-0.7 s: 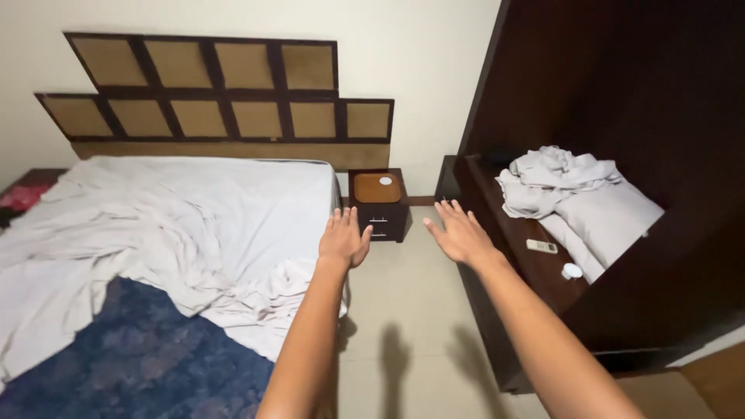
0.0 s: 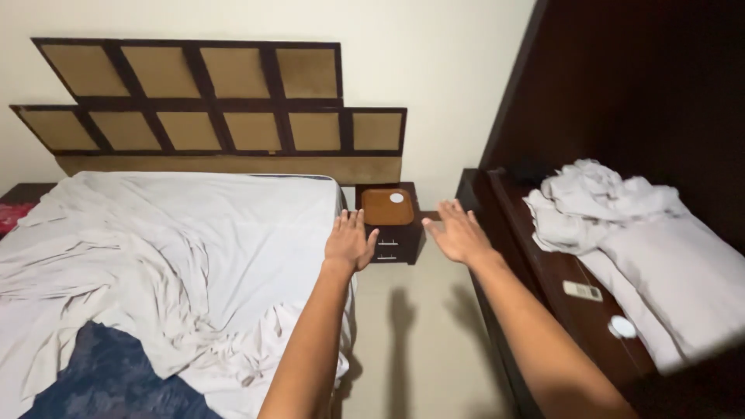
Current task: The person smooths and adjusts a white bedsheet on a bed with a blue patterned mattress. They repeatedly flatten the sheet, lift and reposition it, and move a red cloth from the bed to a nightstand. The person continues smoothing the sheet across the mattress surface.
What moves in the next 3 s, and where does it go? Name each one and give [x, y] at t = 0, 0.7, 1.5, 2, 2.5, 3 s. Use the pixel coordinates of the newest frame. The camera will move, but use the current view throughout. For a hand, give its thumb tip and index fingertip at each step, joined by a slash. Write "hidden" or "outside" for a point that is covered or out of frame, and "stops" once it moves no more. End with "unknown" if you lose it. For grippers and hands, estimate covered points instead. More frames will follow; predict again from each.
white bedsheet: [175, 274] [175, 274] [175, 274] [175, 274] [175, 274] [257, 193]
left hand: [377, 230]/[358, 208] [347, 159]/[334, 148] [318, 167]/[308, 159] [313, 186]/[305, 177] [312, 186]/[304, 176] [305, 185]/[298, 175]
right hand: [427, 220]/[441, 199] [389, 138]/[400, 127] [339, 153]/[348, 144] [315, 186]/[324, 174] [314, 185]/[321, 175] [307, 182]/[315, 171]

